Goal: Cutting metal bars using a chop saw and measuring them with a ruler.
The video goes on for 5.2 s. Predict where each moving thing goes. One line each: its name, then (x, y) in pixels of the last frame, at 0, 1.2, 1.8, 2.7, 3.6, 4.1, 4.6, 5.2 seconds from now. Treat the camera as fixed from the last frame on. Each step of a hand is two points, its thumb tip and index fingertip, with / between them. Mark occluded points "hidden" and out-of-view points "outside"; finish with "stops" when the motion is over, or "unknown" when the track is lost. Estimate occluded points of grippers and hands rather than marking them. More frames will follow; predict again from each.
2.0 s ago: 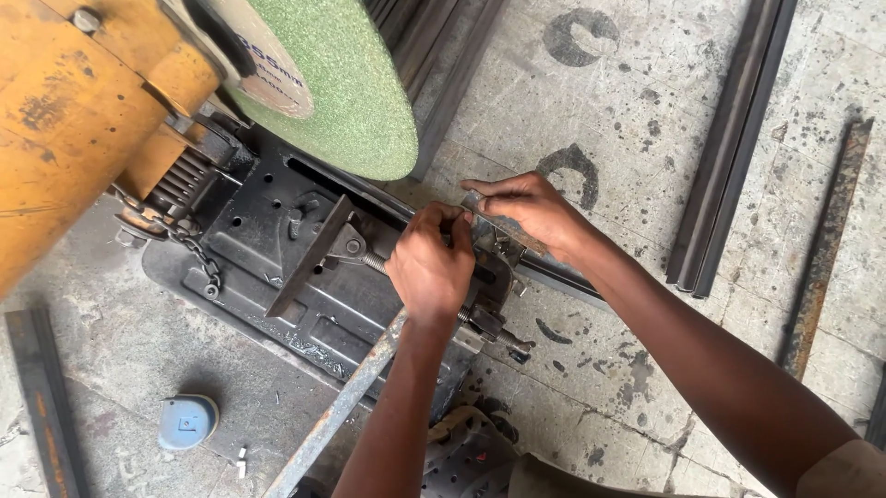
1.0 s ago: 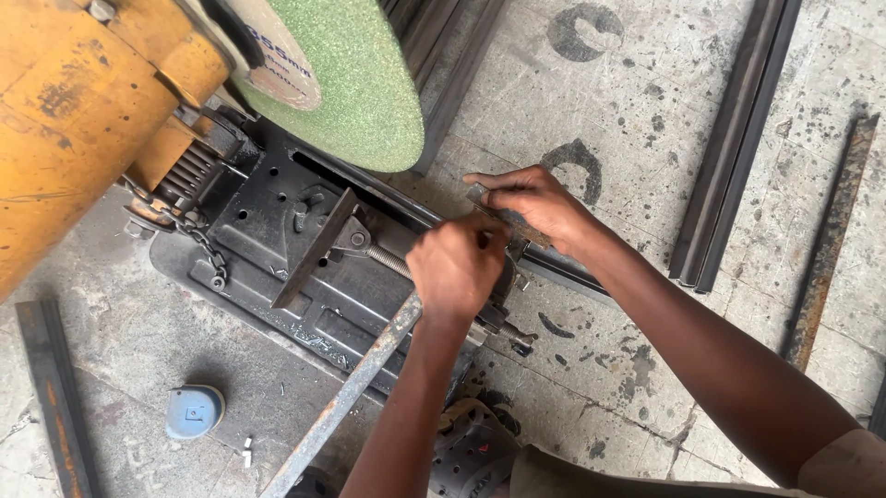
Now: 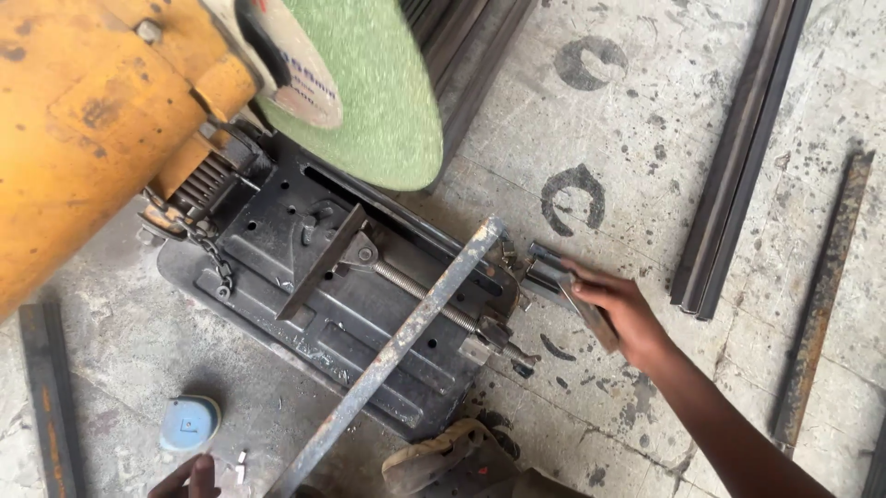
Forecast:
long rusty metal bar: (386, 361) (375, 365) (363, 384) (267, 429) (232, 420) (244, 400) (242, 420) (265, 404)
small metal try square: (588, 313) hidden (586, 386) (580, 428) (542, 436) stops
yellow chop saw with green disc: (242, 113) (242, 113) (242, 113) (242, 113) (242, 113) (242, 113) (265, 117) (300, 170)
small piece of chalk: hidden hidden (260, 430) hidden (216, 451) stops
left hand: (200, 459)/(194, 464) (264, 434)/(257, 443) (251, 457)/(254, 448) outside outside outside outside outside
right hand: (575, 285)/(562, 263) (489, 217)/(488, 206) (586, 384)/(579, 366) (574, 354)/(571, 311) unknown

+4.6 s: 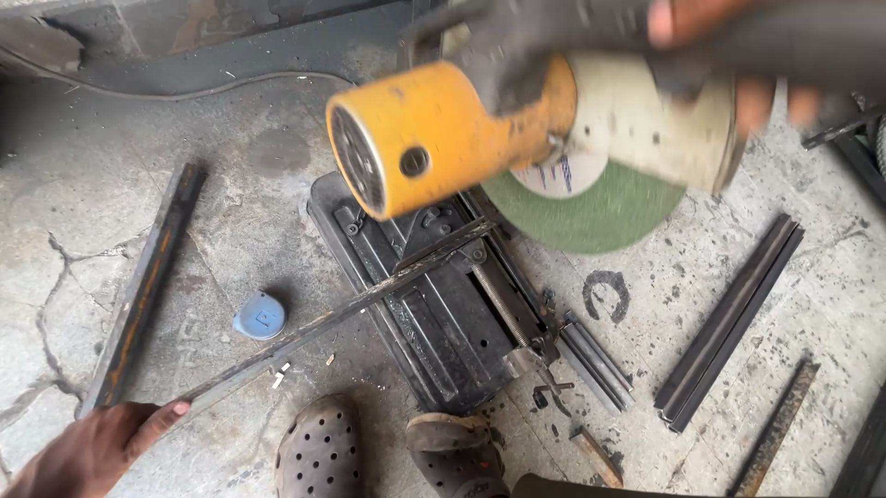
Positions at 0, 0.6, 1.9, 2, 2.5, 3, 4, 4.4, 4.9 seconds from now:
yellow chop saw with green disc: (515, 149) (522, 193) (521, 198) (519, 197) (513, 207) (515, 209) (511, 204) (511, 204) (504, 199)
left hand: (146, 435)/(179, 386) (154, 436)/(192, 392) (183, 416)/(164, 422) (184, 415)/(160, 429) (174, 432)/(150, 434) (173, 433)/(158, 424) (171, 426)/(166, 407) (176, 423)/(161, 419) (166, 423)/(166, 404)
right hand: (645, 85)/(666, 34) (694, 262)/(659, 187) (698, 265)/(660, 189) (696, 258)/(663, 182) (681, 291)/(655, 208) (677, 292)/(652, 218) (657, 279)/(641, 214) (661, 280)/(650, 213) (648, 257)/(628, 191)

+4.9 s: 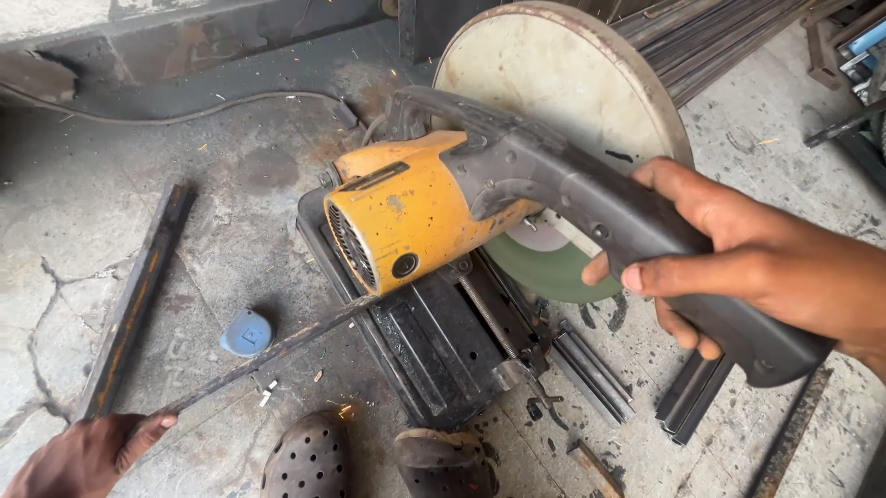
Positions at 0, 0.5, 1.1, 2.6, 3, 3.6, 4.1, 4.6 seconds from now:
long rusty metal bar: (263, 358) (257, 362) (246, 374) (247, 375) (247, 373) (248, 370) (251, 361) (236, 375)
yellow chop saw with green disc: (487, 210) (481, 211) (492, 217) (495, 220) (494, 218) (489, 208) (485, 176) (485, 176)
left hand: (148, 435)/(148, 416) (153, 439)/(141, 431) (152, 451)/(116, 460) (151, 452)/(110, 461) (153, 454)/(108, 465) (157, 446)/(119, 457) (154, 439)/(115, 454) (142, 445)/(109, 455)
right hand: (625, 276)/(608, 206) (624, 291)/(613, 212) (652, 290)/(649, 221) (660, 308)/(649, 243) (661, 311)/(644, 239) (723, 293)/(675, 206) (531, 418)/(531, 413) (552, 411)/(554, 441)

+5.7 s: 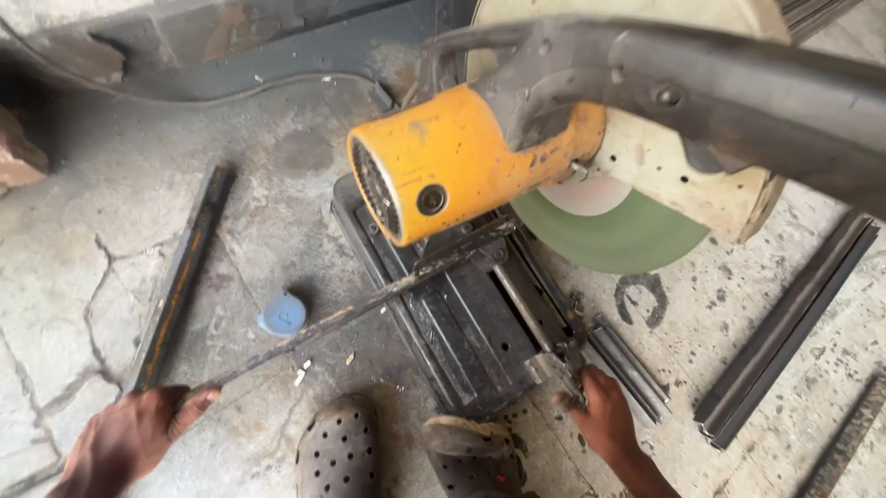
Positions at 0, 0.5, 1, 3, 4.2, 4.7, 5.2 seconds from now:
long rusty metal bar: (291, 343) (285, 345) (262, 355) stops
yellow chop saw with green disc: (529, 155) (529, 155) (529, 155) (529, 155) (529, 155) (529, 155) (547, 207)
metal vise screw with crank handle: (572, 390) (572, 400) (583, 403) (543, 414) (567, 391) (605, 425) outside
left hand: (211, 399)/(182, 412) (202, 400)/(179, 403) (536, 472)/(527, 462) unknown
right hand: (552, 397)/(573, 387) (593, 370)/(549, 408) (598, 325)/(596, 318) (562, 409)/(553, 416) (597, 362)/(600, 364) outside (674, 295)/(665, 185)

